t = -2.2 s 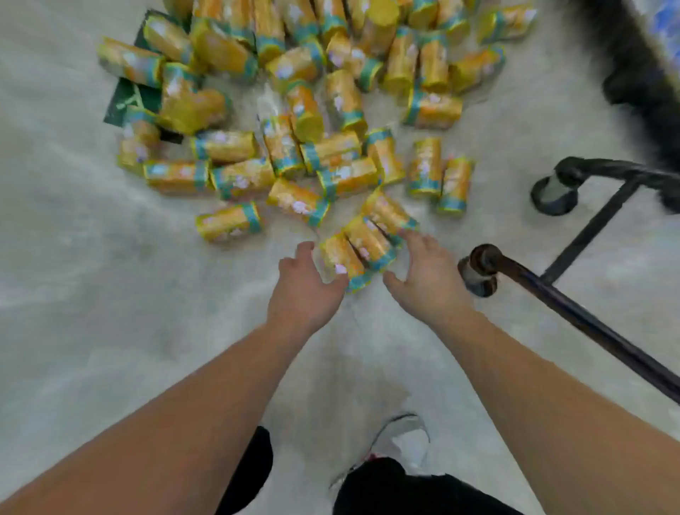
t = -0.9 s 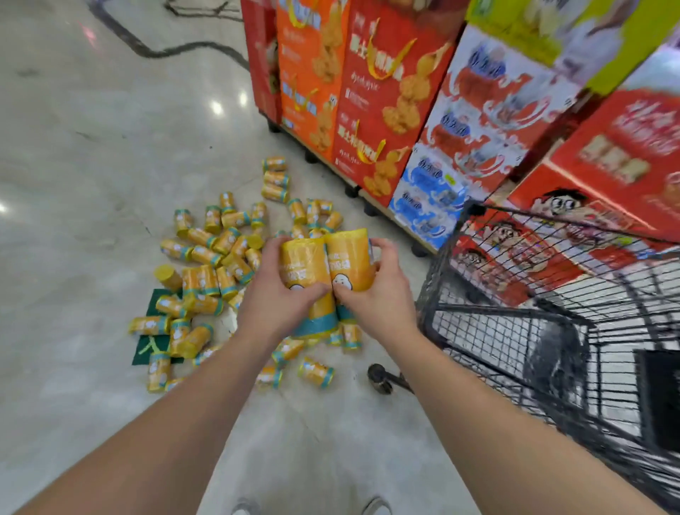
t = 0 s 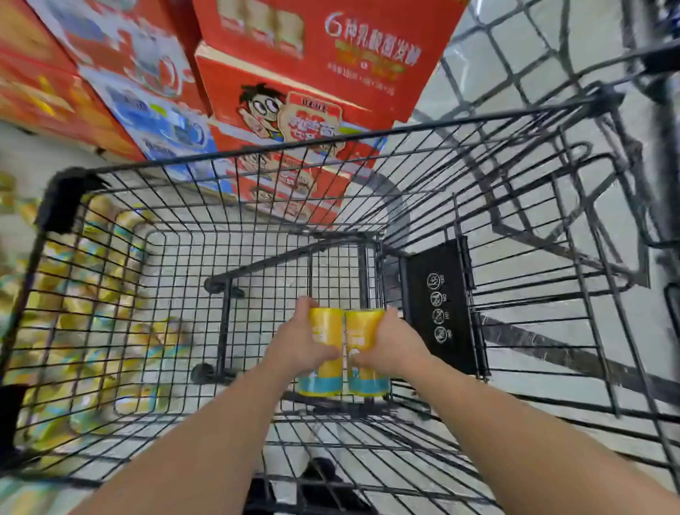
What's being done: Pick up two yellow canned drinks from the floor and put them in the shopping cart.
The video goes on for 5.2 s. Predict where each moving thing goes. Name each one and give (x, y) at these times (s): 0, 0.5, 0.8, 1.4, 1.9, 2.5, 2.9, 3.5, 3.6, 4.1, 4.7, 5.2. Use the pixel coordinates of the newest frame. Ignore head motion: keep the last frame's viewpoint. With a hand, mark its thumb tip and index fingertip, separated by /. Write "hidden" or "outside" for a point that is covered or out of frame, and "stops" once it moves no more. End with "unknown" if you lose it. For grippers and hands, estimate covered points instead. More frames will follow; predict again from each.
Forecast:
yellow can with teal band: (322, 351) (336, 376) (337, 375) (327, 381) stops
yellow can with teal band: (367, 351) (367, 376) (369, 374) (364, 365) stops
yellow can with teal band: (72, 442) (72, 442) (72, 442) (72, 442) (72, 442) (72, 441) (88, 442) outside outside outside (253, 354) (268, 383)
yellow can with teal band: (127, 406) (127, 406) (127, 406) (127, 406) (127, 406) (117, 403) (133, 399) outside outside outside (302, 347) (306, 382)
left hand: (342, 352)/(319, 307) (345, 381)/(331, 349) (345, 356)/(331, 318) outside outside (71, 454)/(63, 433) (77, 453)/(81, 434) outside outside outside (274, 340)/(239, 322) (285, 369)/(263, 357)
right hand: (343, 356)/(377, 326) (352, 375)/(374, 358) (361, 351)/(380, 335) outside outside (112, 422)/(113, 388) (133, 407)/(127, 384) outside outside outside (280, 338)/(319, 312) (285, 366)/(323, 349)

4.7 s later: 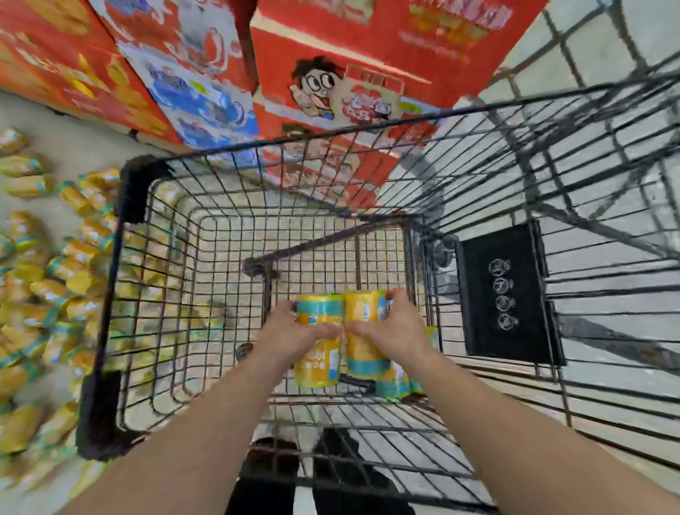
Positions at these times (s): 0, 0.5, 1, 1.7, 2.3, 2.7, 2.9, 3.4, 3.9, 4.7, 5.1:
yellow can with teal band: (319, 340) (322, 362) stops
yellow can with teal band: (367, 333) (359, 366) (359, 363) (363, 358) stops
yellow can with teal band: (95, 462) (95, 462) (95, 462) (95, 462) (95, 462) (95, 462) (95, 462) (105, 458) outside outside (98, 294)
yellow can with teal band: (80, 432) (80, 432) (80, 432) (80, 432) (80, 432) (80, 432) (80, 432) (73, 438) outside outside (184, 254)
left hand: (347, 328)/(305, 309) (344, 354)/(318, 341) (332, 329)/(299, 314) outside outside (16, 493)/outside (85, 472)/(64, 466) (104, 470)/(93, 454) (9, 498)/outside outside (174, 291)/(133, 243)
right hand: (349, 325)/(383, 299) (342, 351)/(376, 334) (345, 331)/(373, 308) unknown

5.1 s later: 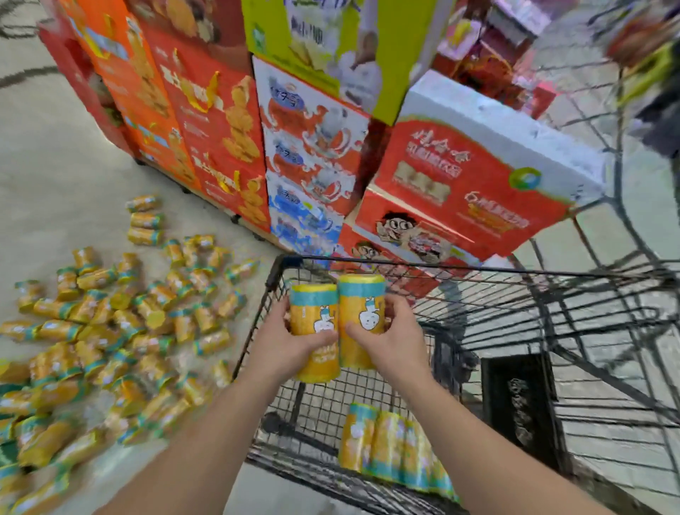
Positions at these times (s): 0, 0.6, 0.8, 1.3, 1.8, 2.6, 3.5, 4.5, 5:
yellow can with teal band: (314, 330) (300, 420) (300, 426) (303, 420) stops
yellow can with teal band: (361, 321) (333, 424) stops
yellow can with teal band: (120, 422) (120, 422) (120, 422) (120, 422) (120, 422) (120, 422) (113, 426) (172, 299) (305, 401)
yellow can with teal band: (170, 415) (170, 415) (170, 415) (170, 415) (170, 415) (170, 415) (158, 423) (229, 300) (370, 423)
left hand: (343, 338)/(312, 307) (322, 420)/(299, 402) (320, 424)/(298, 406) (321, 393)/(298, 365) (189, 294)/(162, 248) (79, 438)/(62, 433) (121, 416)/(105, 423) (193, 292)/(170, 271) (324, 398)/(299, 375)
right hand: (344, 321)/(372, 299) (330, 413)/(351, 410) (321, 419)/(346, 419) (331, 393)/(353, 387) (200, 282)/(222, 251) (132, 435)/(130, 411) (166, 428)/(153, 414) (212, 283)/(266, 268) (355, 404)/(381, 400)

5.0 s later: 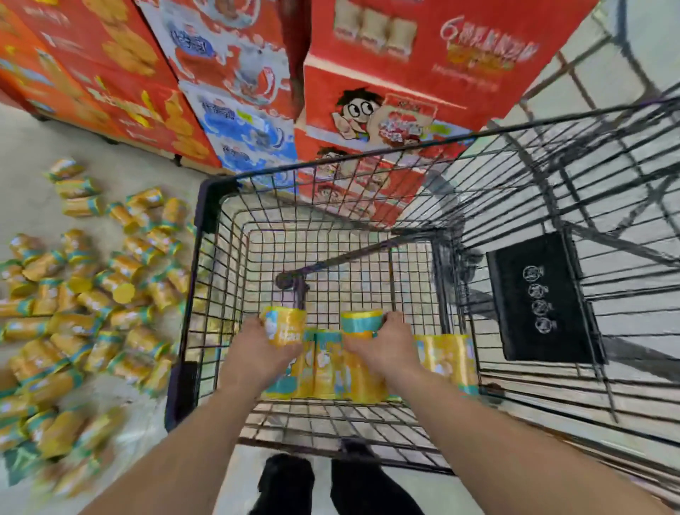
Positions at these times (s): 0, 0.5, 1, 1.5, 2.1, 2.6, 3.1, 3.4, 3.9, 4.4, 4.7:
yellow can with teal band: (282, 350) (260, 358) stops
yellow can with teal band: (363, 356) (354, 369) stops
yellow can with teal band: (224, 334) (224, 334) (224, 334) (224, 334) (224, 334) (222, 333) (154, 314) outside (59, 252) (416, 359) (427, 366)
yellow can with teal band: (244, 328) (244, 328) (244, 328) (244, 328) (244, 328) (247, 326) (190, 299) (20, 249) (139, 237) (505, 355) (501, 365)
left hand: (302, 343)/(269, 322) (278, 349)/(240, 339) (270, 296)/(243, 282) outside (166, 346)/(156, 341) (225, 326)/(208, 330) (159, 306)/(139, 300) outside (103, 245)/(46, 177) (448, 358)/(402, 312) (452, 358)/(403, 326)
right hand: (342, 338)/(373, 326) (337, 355)/(373, 337) (300, 288)/(338, 261) outside/(1, 218) (203, 339)/(224, 325) (239, 333)/(255, 318) (183, 303)/(203, 286) (9, 260)/(62, 228) (148, 240)/(212, 200) (472, 348)/(506, 337) (467, 357)/(489, 363)

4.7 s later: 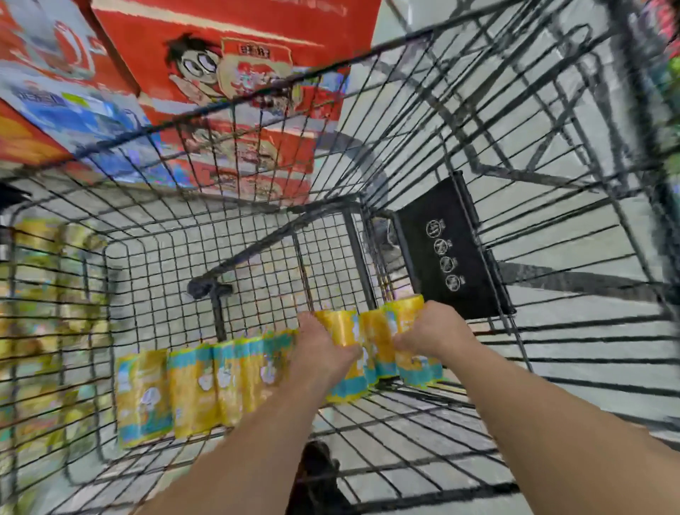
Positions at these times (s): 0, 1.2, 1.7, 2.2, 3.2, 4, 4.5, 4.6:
yellow can with teal band: (342, 356) (316, 364) stops
yellow can with teal band: (412, 340) (383, 351) stops
yellow can with teal band: (64, 432) (64, 432) (64, 432) (64, 432) (54, 425) hidden outside (167, 344)
yellow can with teal band: (104, 393) (104, 393) (104, 393) (104, 393) (81, 394) outside (142, 299) (269, 307)
left hand: (363, 342)/(310, 317) (315, 299)/(279, 285) outside outside (73, 431)/(51, 424) outside (116, 304)/(50, 263) (230, 314)/(180, 282)
right hand: (377, 338)/(407, 336) (335, 286)/(355, 270) outside outside (79, 403)/(90, 373) outside (151, 285)/(227, 225) (250, 300)/(306, 257)

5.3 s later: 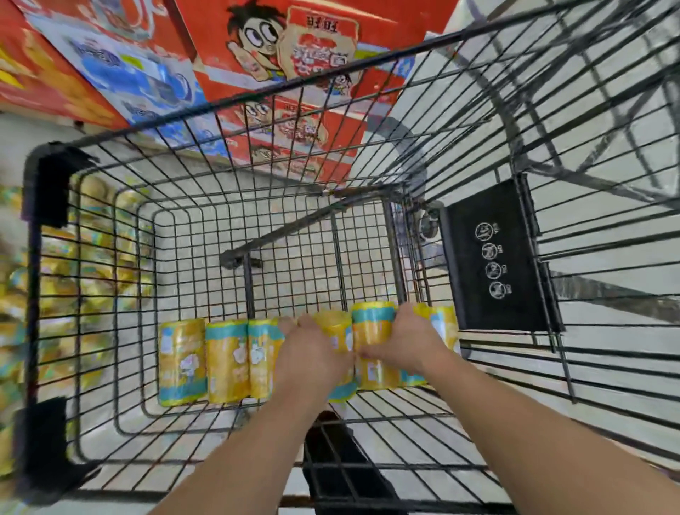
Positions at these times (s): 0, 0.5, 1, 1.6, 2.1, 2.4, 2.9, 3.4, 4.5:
yellow can with teal band: (336, 354) (329, 359) (315, 367) (325, 365) stops
yellow can with teal band: (375, 345) (368, 350) (353, 362) (349, 376) stops
orange-yellow can with teal band: (62, 377) (62, 377) (62, 377) (62, 377) (62, 377) (62, 377) (66, 377) outside (151, 377)
yellow can with teal band: (74, 348) (74, 348) (74, 348) (74, 348) (74, 348) (74, 348) (89, 344) outside (219, 370)
left hand: (361, 351)/(316, 331) (321, 344)/(318, 301) (311, 363)/(323, 314) outside outside outside (71, 366)/(59, 379) outside (180, 364)/(144, 339)
right hand: (358, 352)/(396, 316) (353, 365)/(386, 323) (333, 375)/(365, 335) outside outside outside (78, 354)/(81, 329) outside (181, 365)/(242, 340)

